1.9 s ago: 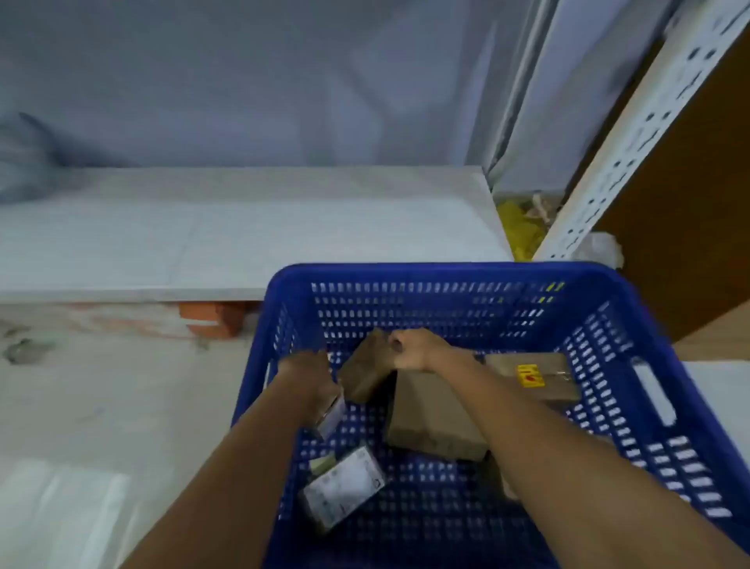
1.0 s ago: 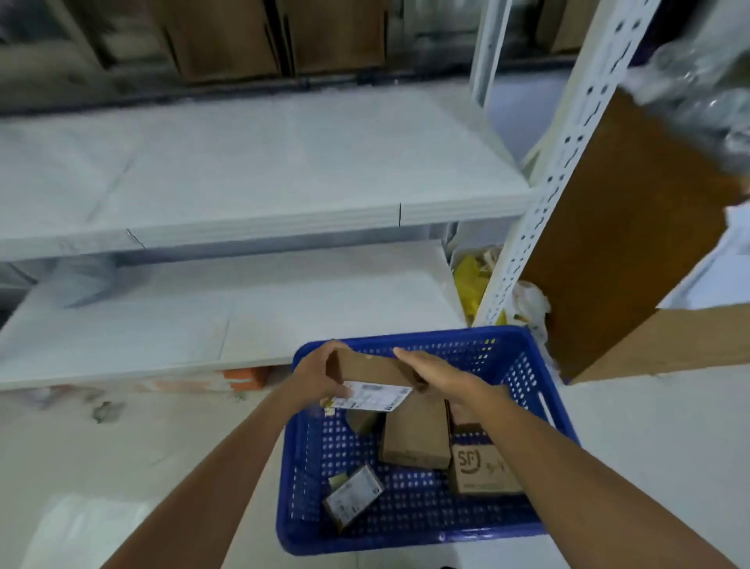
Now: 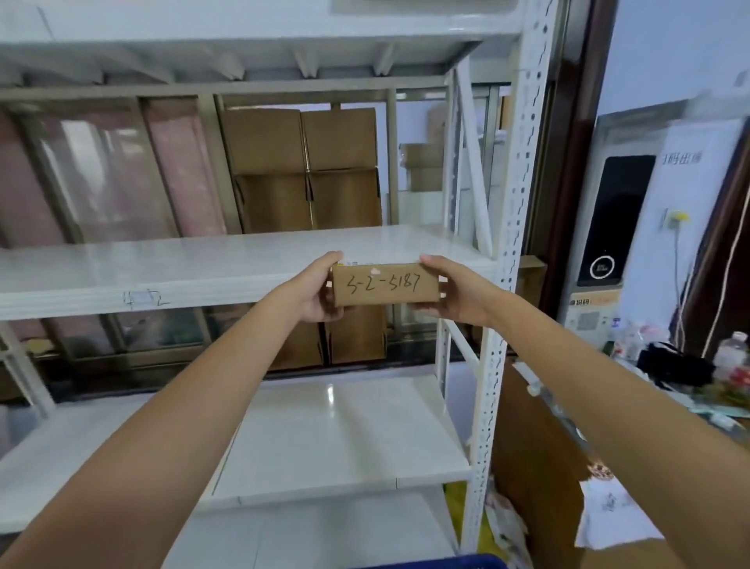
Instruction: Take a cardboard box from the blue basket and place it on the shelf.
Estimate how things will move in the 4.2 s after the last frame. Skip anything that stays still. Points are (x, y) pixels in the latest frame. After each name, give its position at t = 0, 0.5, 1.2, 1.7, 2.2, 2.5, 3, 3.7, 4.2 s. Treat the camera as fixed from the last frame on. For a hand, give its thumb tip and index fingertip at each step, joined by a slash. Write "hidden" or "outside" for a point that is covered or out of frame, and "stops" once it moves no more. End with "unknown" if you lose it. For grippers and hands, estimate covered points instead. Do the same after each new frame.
small cardboard box marked 3-2-5187: (386, 284) (400, 269) (251, 283) outside outside outside outside outside outside
left hand: (346, 254)/(352, 278) (366, 249)/(362, 264) (215, 265)/(219, 277) outside outside outside outside outside outside
right hand: (416, 260)/(411, 273) (430, 243)/(426, 259) (286, 253)/(285, 266) outside outside outside/(4, 246) outside/(18, 267) outside/(17, 272) outside/(48, 258)

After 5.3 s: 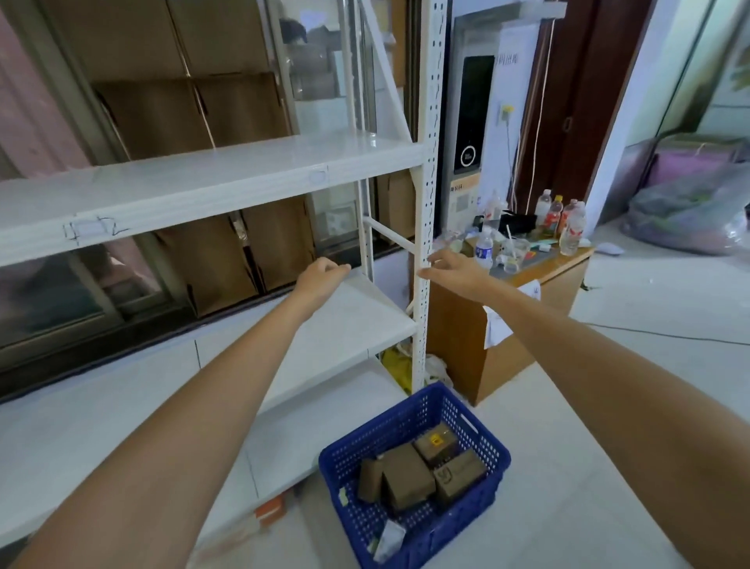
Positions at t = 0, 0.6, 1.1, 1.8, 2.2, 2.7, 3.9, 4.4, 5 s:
small cardboard box marked 2-3-8160: (370, 480) (370, 480) (370, 480) (376, 478) (373, 481) (382, 457) (428, 196) (402, 187) (405, 191)
left hand: (349, 264)/(341, 278) (368, 270)/(364, 277) (362, 359)/(363, 364) (376, 478)/(358, 466) (379, 486)/(362, 473) (383, 445)/(382, 451) (414, 197)/(403, 204) (390, 178)/(365, 197) (382, 184)/(367, 196)
right hand: (419, 272)/(427, 264) (410, 276)/(413, 273) (401, 343)/(399, 335) (385, 453)/(380, 446) (381, 468)/(374, 463) (392, 447)/(380, 434) (452, 200)/(433, 174) (425, 192)/(408, 171) (430, 187)/(411, 172)

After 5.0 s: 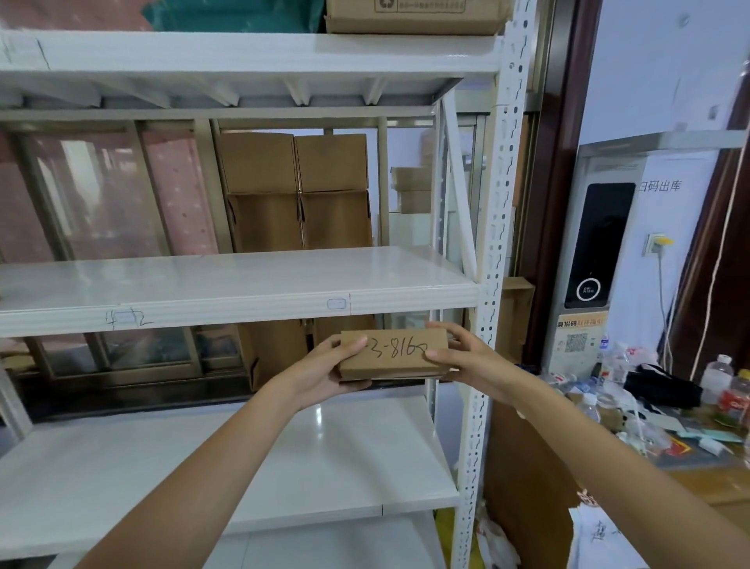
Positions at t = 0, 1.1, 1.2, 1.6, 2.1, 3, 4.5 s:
small cardboard box marked 2-3-8160: (394, 354) (207, 345) (151, 336) outside outside outside outside
left hand: (365, 339)/(367, 341) (164, 325)/(194, 325) (115, 315)/(150, 315) outside outside outside outside
right hand: (425, 357)/(421, 327) (259, 324)/(263, 315) (216, 313)/(223, 305) (36, 229)/(85, 230) outside/(45, 6) (55, 7)/(69, 5) (62, 124)/(103, 114)

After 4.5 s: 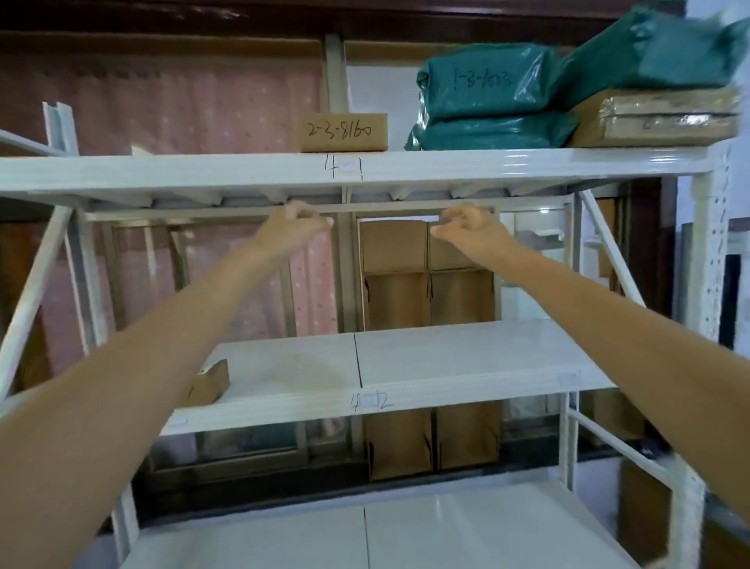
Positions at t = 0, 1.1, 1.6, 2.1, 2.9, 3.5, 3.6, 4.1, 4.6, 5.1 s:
left hand: (332, 217)/(322, 213) outside outside outside outside outside outside (698, 483)/(679, 482) outside/(709, 432) (711, 428)/(652, 397)
right hand: (429, 225)/(439, 215) outside outside outside outside outside outside outside/(732, 461) outside/(746, 364) outside/(725, 371)

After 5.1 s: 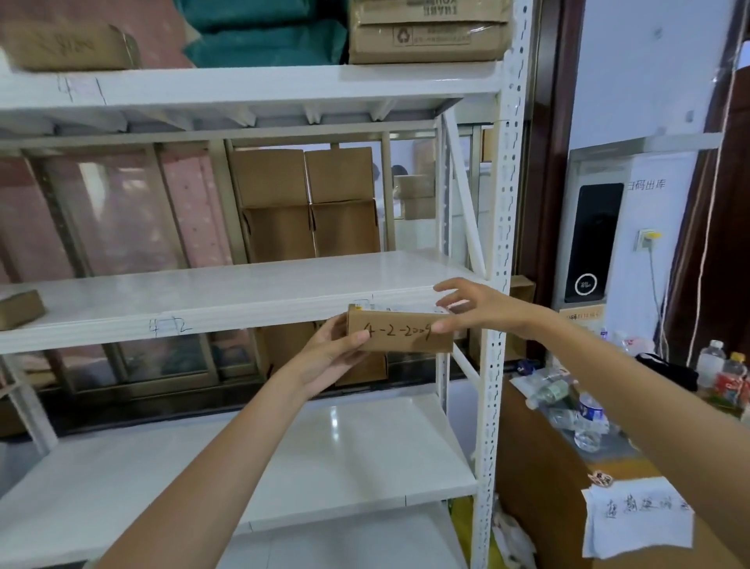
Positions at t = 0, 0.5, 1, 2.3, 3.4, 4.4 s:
small cardboard box marked 4-2-2009: (401, 330) (371, 354) (160, 422) (27, 479) (59, 509) outside
left hand: (369, 339)/(366, 316) (324, 337)/(340, 341) (140, 400)/(159, 396) (25, 492)/(39, 484) (50, 534)/(55, 531) (158, 442)/(171, 435)
right hand: (432, 327)/(429, 292) (406, 354)/(404, 323) (244, 384)/(254, 371) (79, 493)/(101, 477) (103, 521)/(121, 508) (210, 482)/(234, 480)

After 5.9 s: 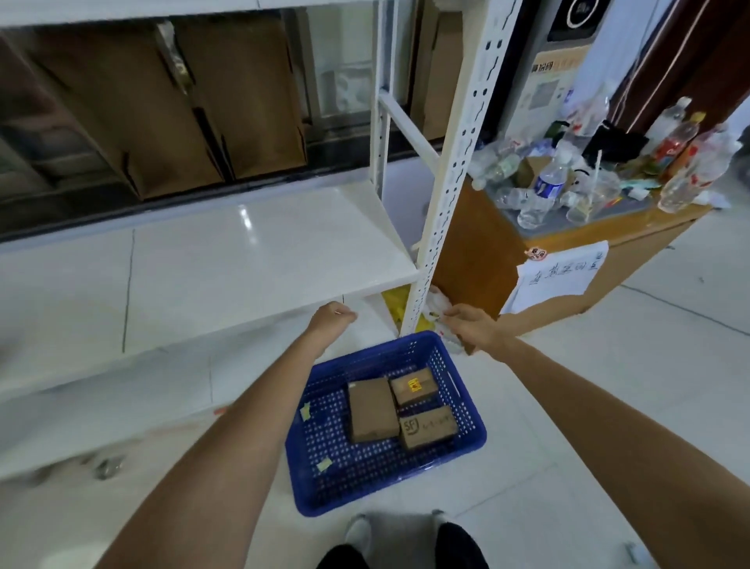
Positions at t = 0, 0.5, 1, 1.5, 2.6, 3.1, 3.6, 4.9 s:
larger flat cardboard box marked 1-3-1002: (373, 409) (373, 409) (373, 409) (372, 414) (386, 390) (392, 233) (409, 80) hidden
left hand: (356, 315)/(353, 315) (372, 377)/(370, 380) (363, 402)/(356, 403) (363, 416)/(356, 420) (379, 366)/(369, 350) (465, 94)/(400, 122) (362, 27)/(348, 75) unknown
right hand: (438, 315)/(440, 315) (430, 357)/(431, 358) (399, 391)/(401, 393) (386, 407)/(394, 402) (396, 369)/(382, 324) (454, 233)/(435, 175) (493, 105)/outside unknown

